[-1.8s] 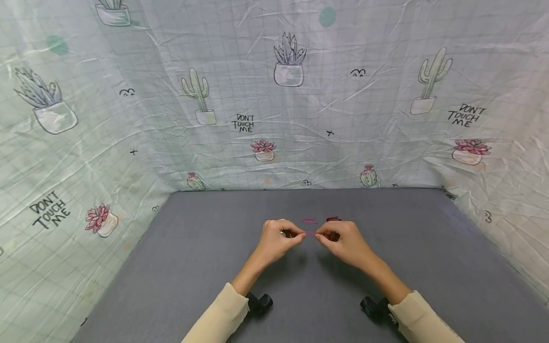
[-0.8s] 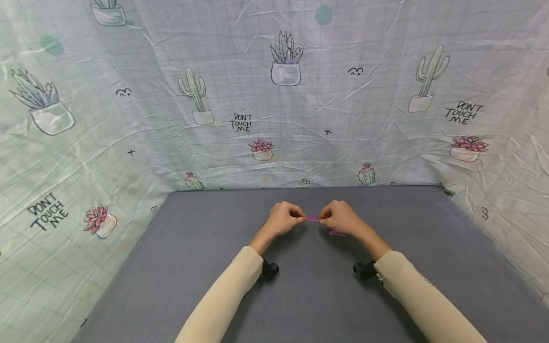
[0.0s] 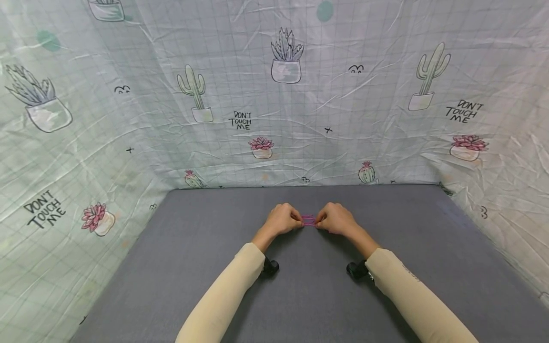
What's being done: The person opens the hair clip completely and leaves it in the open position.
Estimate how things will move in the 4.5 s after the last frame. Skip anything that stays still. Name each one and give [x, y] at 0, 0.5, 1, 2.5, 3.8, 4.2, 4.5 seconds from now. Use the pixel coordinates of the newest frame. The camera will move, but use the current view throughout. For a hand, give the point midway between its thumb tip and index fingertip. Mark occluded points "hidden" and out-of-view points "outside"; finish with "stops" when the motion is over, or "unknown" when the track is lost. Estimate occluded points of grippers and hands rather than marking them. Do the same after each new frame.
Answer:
light green hair clip: hidden hidden hidden [275, 228] [275, 227] [282, 224] [290, 226]
left hand: [302, 224] [303, 226] [302, 227] [269, 227] [269, 228] [277, 226] [286, 228]
right hand: [314, 227] [314, 228] [313, 228] [281, 226] [278, 227] [285, 226] [293, 228]

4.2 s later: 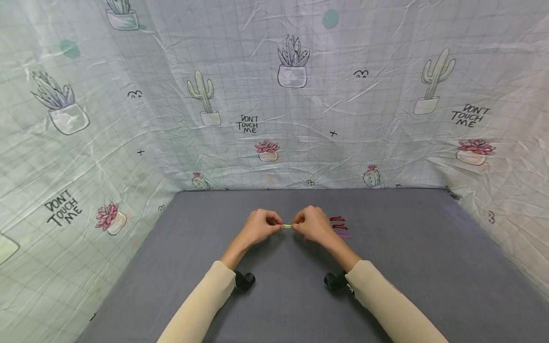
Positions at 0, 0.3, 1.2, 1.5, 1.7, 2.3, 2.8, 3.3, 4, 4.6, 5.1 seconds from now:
light green hair clip: [287, 226] [295, 228] [311, 240] stops
left hand: [282, 228] [291, 230] [308, 242] [308, 244] [309, 245] [309, 247] [307, 247] [307, 246] stops
right hand: [290, 228] [298, 229] [314, 244] stops

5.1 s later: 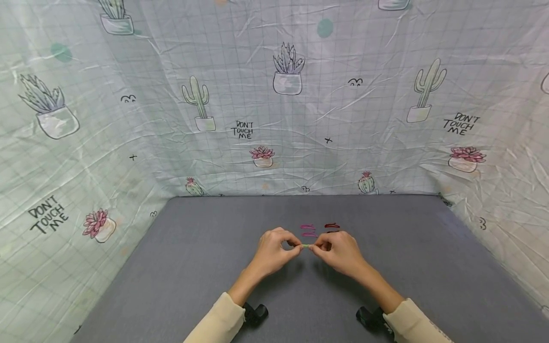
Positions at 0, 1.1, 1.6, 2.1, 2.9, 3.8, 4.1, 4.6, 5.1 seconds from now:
light green hair clip: [306, 246] [306, 246] [307, 245] [307, 244] [308, 244] [316, 232] [315, 239] [314, 244] [314, 244]
left hand: [300, 248] [301, 249] [301, 248] [300, 247] [301, 247] [309, 235] [309, 241] [308, 245] [307, 246]
right hand: [311, 251] [312, 254] [311, 252] [312, 250] [313, 250] [321, 237] [320, 243] [318, 247] [318, 247]

